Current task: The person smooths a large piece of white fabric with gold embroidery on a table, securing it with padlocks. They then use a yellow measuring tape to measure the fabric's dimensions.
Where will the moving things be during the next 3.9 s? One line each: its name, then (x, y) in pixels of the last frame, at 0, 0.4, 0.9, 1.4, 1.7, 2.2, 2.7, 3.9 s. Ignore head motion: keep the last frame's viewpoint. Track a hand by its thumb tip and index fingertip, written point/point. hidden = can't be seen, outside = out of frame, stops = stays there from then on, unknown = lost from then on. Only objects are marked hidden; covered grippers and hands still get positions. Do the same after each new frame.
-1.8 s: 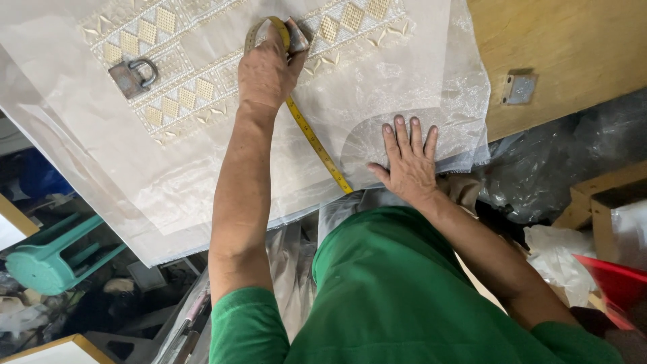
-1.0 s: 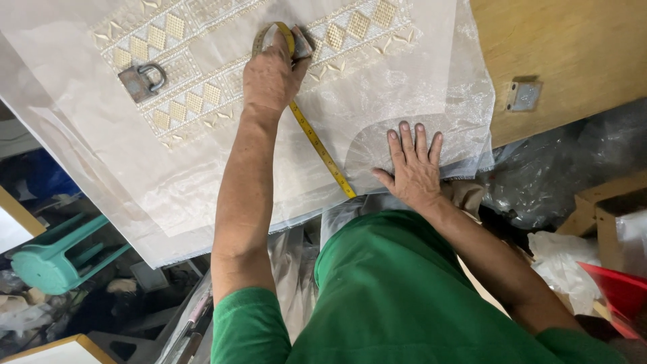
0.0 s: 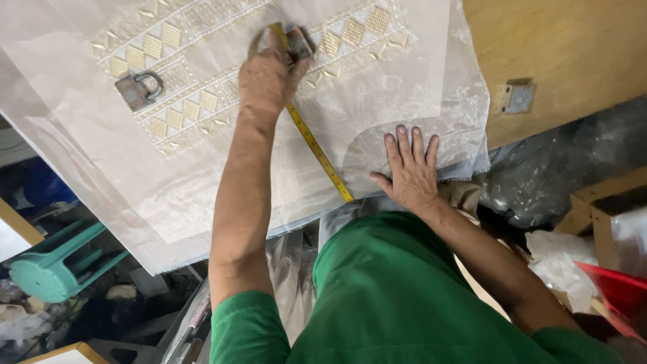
yellow measuring tape: (303, 129) (286, 155) (272, 176) (184, 234) (180, 236) (245, 199) (342, 170) (370, 133)
left hand: (309, 56)/(274, 39) (277, 110)/(282, 108) (261, 205)/(260, 192) (175, 254)/(162, 248) (172, 255)/(160, 249) (238, 229)/(241, 226) (321, 200)/(328, 200) (380, 164)/(388, 167)
right hand: (370, 177)/(389, 135) (373, 175)/(394, 134) (377, 177)/(394, 138) (368, 185)/(393, 139) (369, 184)/(392, 138) (336, 198)/(330, 172) (365, 157)/(359, 156) (372, 95)/(356, 83)

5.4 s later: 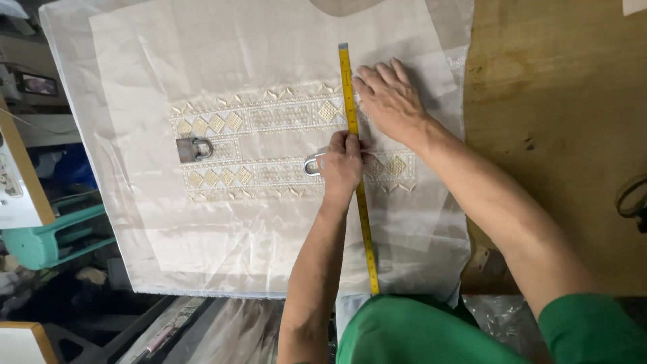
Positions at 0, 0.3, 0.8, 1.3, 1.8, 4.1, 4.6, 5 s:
yellow measuring tape: (359, 177) (357, 169) (353, 164) (353, 164) (353, 164) (356, 237) (295, 274) (216, 283)
left hand: (352, 137)/(358, 142) (348, 117)/(356, 123) (344, 115)/(352, 121) (345, 115)/(352, 119) (345, 116)/(352, 120) (361, 273)/(368, 267) (290, 308)/(300, 302) (220, 326)/(227, 326)
right hand: (377, 96)/(355, 77) (365, 62)/(340, 44) (366, 55)/(341, 36) (355, 53)/(341, 36) (349, 59)/(342, 34) unknown

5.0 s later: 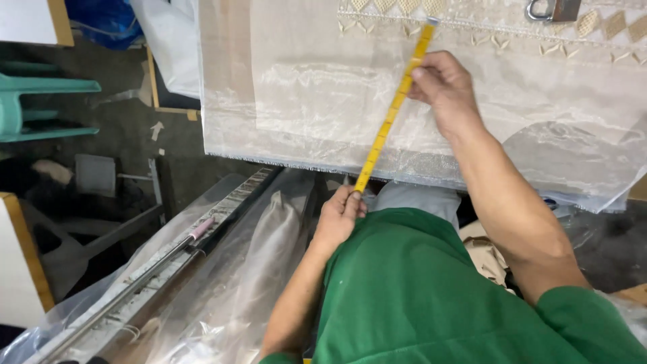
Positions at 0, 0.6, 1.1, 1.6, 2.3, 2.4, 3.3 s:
yellow measuring tape: (384, 131) (355, 135) (352, 132) (351, 139) (351, 137) (352, 136) outside
left hand: (359, 194)/(363, 197) (346, 193)/(352, 199) (344, 191)/(350, 197) (344, 190)/(350, 197) (345, 188)/(350, 196) (347, 189)/(351, 196) (386, 28)/(393, 38)
right hand: (414, 74)/(415, 70) (362, 92)/(362, 61) (359, 91)/(360, 59) (354, 102)/(360, 66) (354, 103)/(363, 67) (354, 103)/(360, 59) outside

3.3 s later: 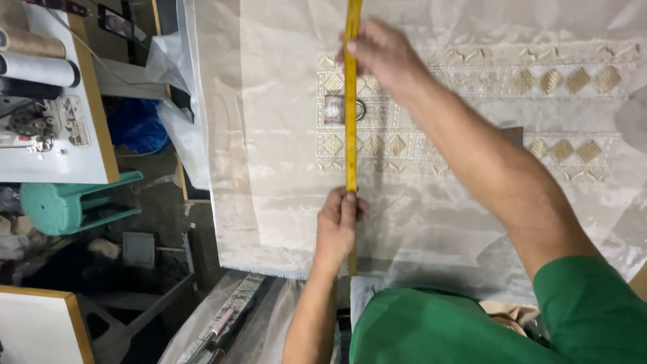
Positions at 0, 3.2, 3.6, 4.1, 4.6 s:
yellow measuring tape: (351, 136) (295, 113) (257, 178) (261, 170) (310, 217)
left hand: (349, 197)/(358, 199) (302, 133)/(301, 124) (275, 190)/(276, 186) (278, 185)/(270, 173) (334, 244)/(335, 248)

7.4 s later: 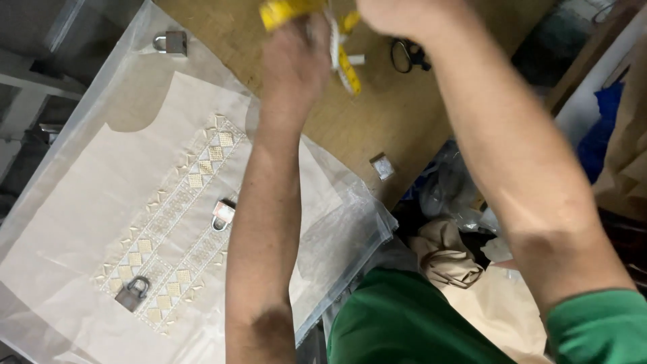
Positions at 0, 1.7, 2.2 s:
black-handled scissors: (409, 55) (352, 196) outside
left hand: (322, 15)/(323, 44) (304, 342)/(305, 324) outside
right hand: (338, 9)/(339, 10) (352, 168)/(356, 169) outside

